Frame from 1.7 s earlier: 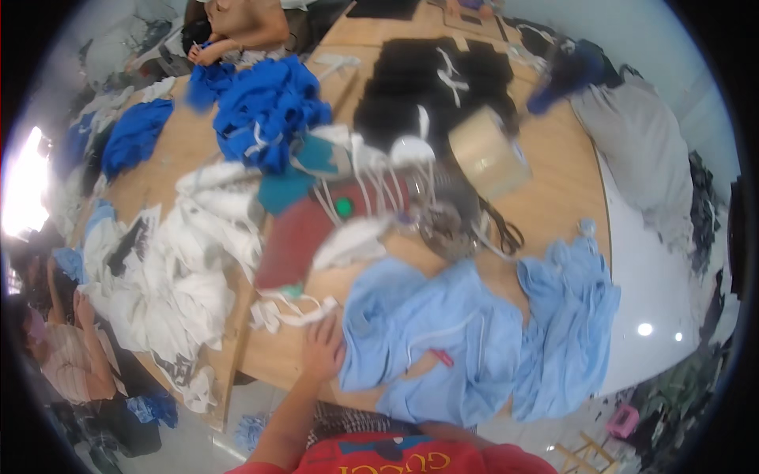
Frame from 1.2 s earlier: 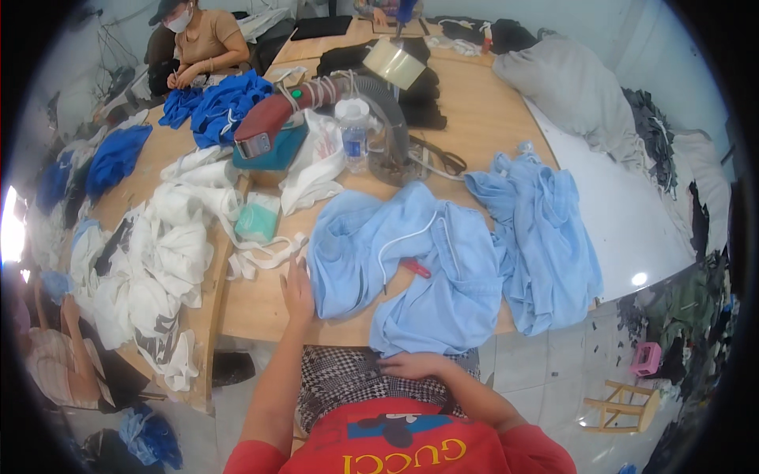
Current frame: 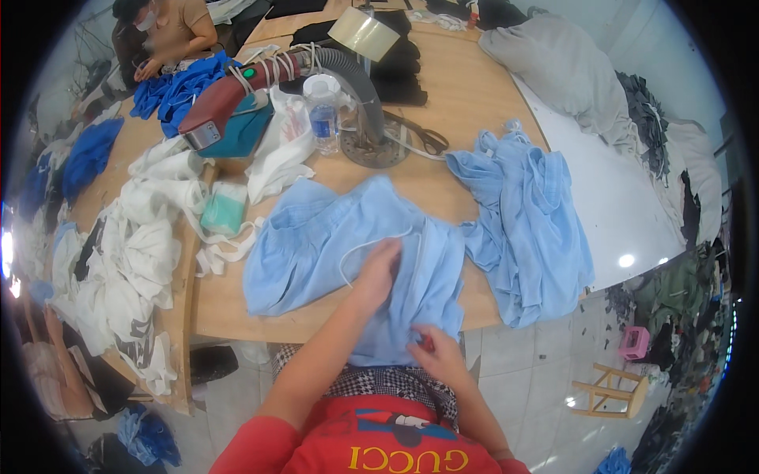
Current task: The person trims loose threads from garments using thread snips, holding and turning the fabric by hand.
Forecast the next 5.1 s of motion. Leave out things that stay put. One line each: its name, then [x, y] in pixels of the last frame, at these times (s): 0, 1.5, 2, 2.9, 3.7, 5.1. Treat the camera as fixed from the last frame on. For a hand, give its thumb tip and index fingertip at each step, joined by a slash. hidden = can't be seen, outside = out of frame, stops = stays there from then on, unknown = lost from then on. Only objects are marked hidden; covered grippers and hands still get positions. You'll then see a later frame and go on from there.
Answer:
light blue drawstring pants: [370, 261] [355, 272] stops
red thread snips: hidden [492, 295] [482, 286] [468, 282] [470, 281] [427, 288]
left hand: [392, 240]/[401, 240] [314, 306]/[320, 292] [366, 319]/[373, 330] [338, 364]/[356, 340] [332, 376]/[349, 357] [375, 361]/[389, 354]
right hand: [416, 341]/[423, 328] [483, 292]/[462, 313] [461, 292]/[456, 301] [438, 294]/[437, 298] [441, 295]/[444, 292] [408, 288]/[409, 288]

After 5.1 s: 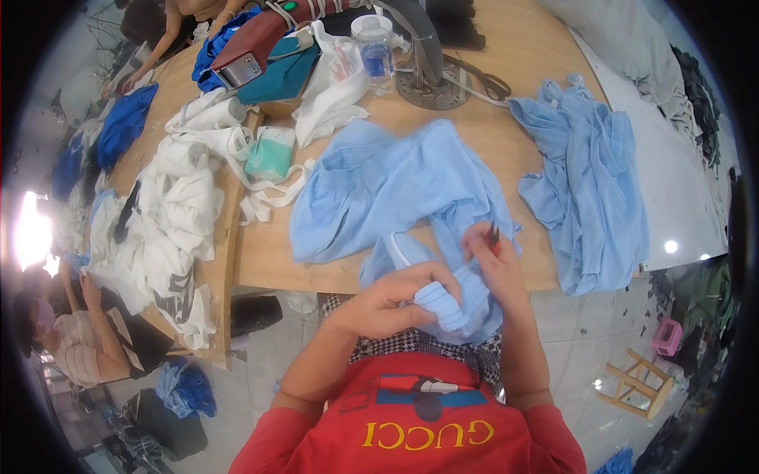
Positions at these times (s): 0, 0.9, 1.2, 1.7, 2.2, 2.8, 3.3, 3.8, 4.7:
red thread snips: [493, 241] [487, 301] [481, 303] [481, 305] [477, 301] [476, 300] [475, 300] [458, 288] [461, 287]
left hand: [433, 319]/[448, 312] [426, 302]/[434, 299] [425, 303]/[433, 301] [425, 306]/[434, 301] [423, 304]/[430, 300] [421, 298]/[428, 292] [421, 298]/[427, 293] [425, 295]/[435, 283] [425, 293]/[435, 284]
right hand: [470, 240]/[470, 239] [469, 312]/[471, 277] [463, 315]/[469, 283] [464, 318]/[470, 287] [459, 315]/[465, 284] [460, 310]/[463, 279] [449, 311]/[458, 276] [445, 297]/[452, 270] [465, 281]/[454, 264]

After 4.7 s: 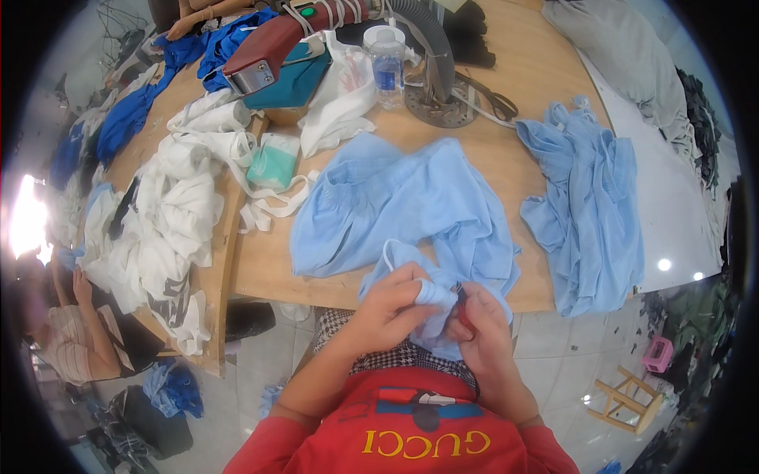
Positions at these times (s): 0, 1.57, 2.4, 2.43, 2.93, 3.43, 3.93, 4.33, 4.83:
red thread snips: [463, 310] [463, 318] [462, 318] [462, 319] [466, 320] [464, 323] stops
left hand: [428, 315]/[438, 307] [411, 315]/[429, 307] [412, 316]/[425, 312] [413, 316]/[425, 311] [413, 316]/[425, 312] [409, 318]/[425, 311] [407, 317]/[423, 313] [411, 322]/[424, 318] [422, 327]/[427, 316]
right hand: [467, 304]/[457, 287] [459, 326]/[459, 299] [457, 328]/[457, 303] [458, 327]/[457, 302] [459, 329]/[459, 302] [459, 331]/[457, 303] [458, 332]/[455, 306] [450, 338]/[449, 309] [451, 328]/[455, 312]

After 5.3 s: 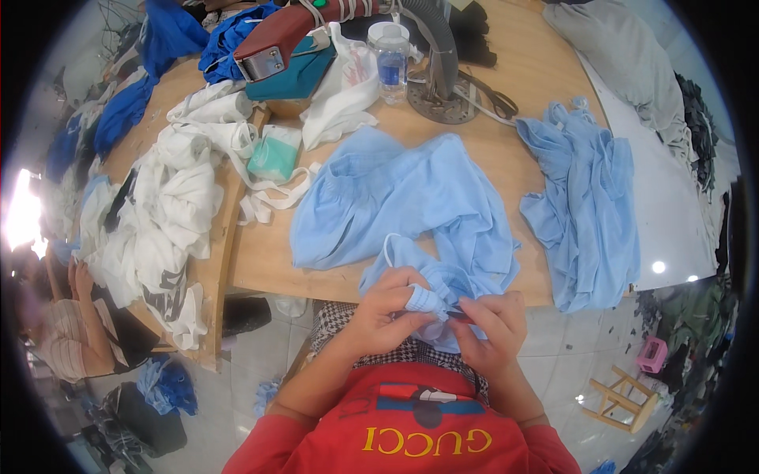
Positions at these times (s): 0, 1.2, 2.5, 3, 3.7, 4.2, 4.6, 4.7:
red thread snips: [466, 318] [466, 400] [472, 294] [519, 267] [492, 316] [503, 315] [471, 316] [472, 317]
left hand: [429, 320]/[437, 308] [428, 312]/[435, 300] [411, 343]/[425, 333] [427, 360]/[434, 348] [427, 316]/[431, 306] [429, 312]/[440, 300] stops
right hand: [458, 316]/[467, 296] [430, 380]/[438, 371] [460, 298]/[446, 284] [489, 265]/[488, 280] [455, 332]/[468, 280] [473, 316]/[483, 293] [468, 320]/[468, 300] [467, 320]/[467, 300]

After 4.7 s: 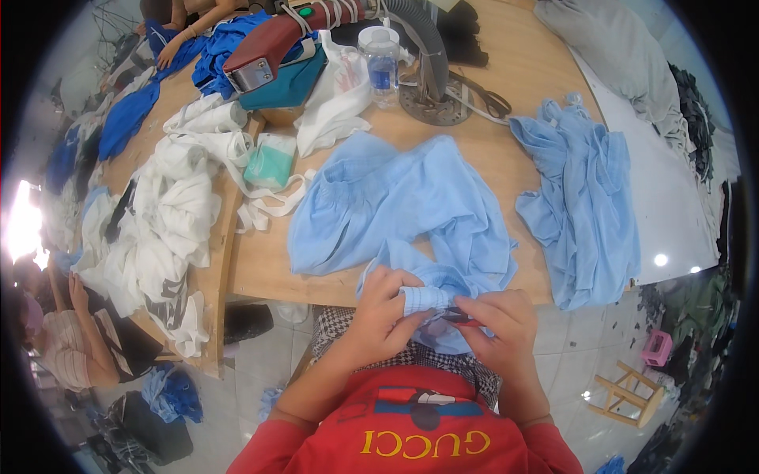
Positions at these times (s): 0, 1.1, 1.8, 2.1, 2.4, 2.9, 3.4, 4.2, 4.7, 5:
left hand: [424, 313]/[435, 299] [416, 317]/[432, 304] [418, 319]/[431, 307] [417, 319]/[429, 307] [418, 319]/[429, 308] [424, 332]/[433, 318] [424, 334]/[431, 319] [419, 332]/[425, 325] [419, 336]/[428, 328] [425, 341]/[440, 333]
right hand: [463, 322]/[461, 302] [465, 319]/[464, 299] [462, 325]/[461, 302] [465, 320]/[463, 299] [462, 321]/[459, 299] [452, 328]/[455, 302] [455, 333]/[461, 307] [457, 336]/[460, 310] [455, 339]/[459, 315] [471, 332]/[463, 305]

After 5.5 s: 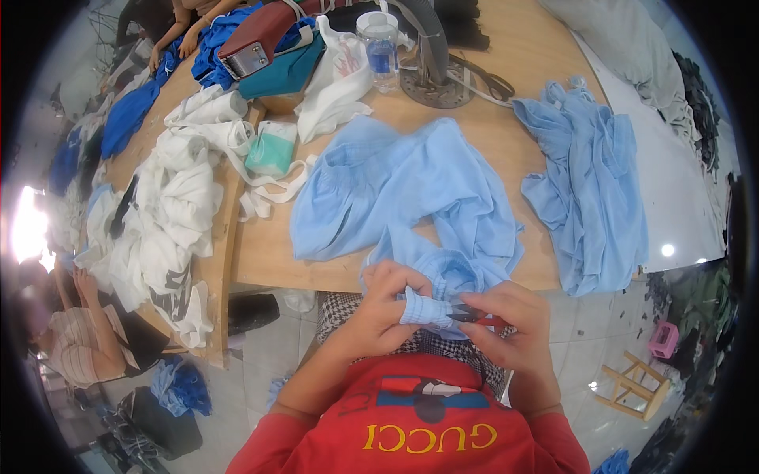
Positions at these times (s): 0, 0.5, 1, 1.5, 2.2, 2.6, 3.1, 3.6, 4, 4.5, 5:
red thread snips: [479, 318] [477, 320] [476, 321] [474, 320] [482, 313] [469, 350] [473, 296] [490, 287] [467, 271] [474, 318] [476, 327]
left hand: [422, 324]/[434, 316] [420, 325]/[433, 317] [419, 329]/[431, 320] [424, 329]/[436, 320] [415, 330]/[429, 319] [418, 325]/[431, 315] [412, 347]/[427, 329] [410, 342]/[417, 330] [424, 348]/[437, 335] [429, 317]/[437, 300] [417, 318]/[434, 305]
right hand: [465, 325]/[468, 297] [468, 327]/[468, 301] [466, 331]/[463, 304] [457, 336]/[458, 305] [464, 308]/[465, 285] [436, 344]/[438, 331] [454, 294]/[442, 268] [453, 288]/[453, 289] [436, 277]/[429, 277] [441, 312]/[441, 294] [454, 305]/[454, 300]

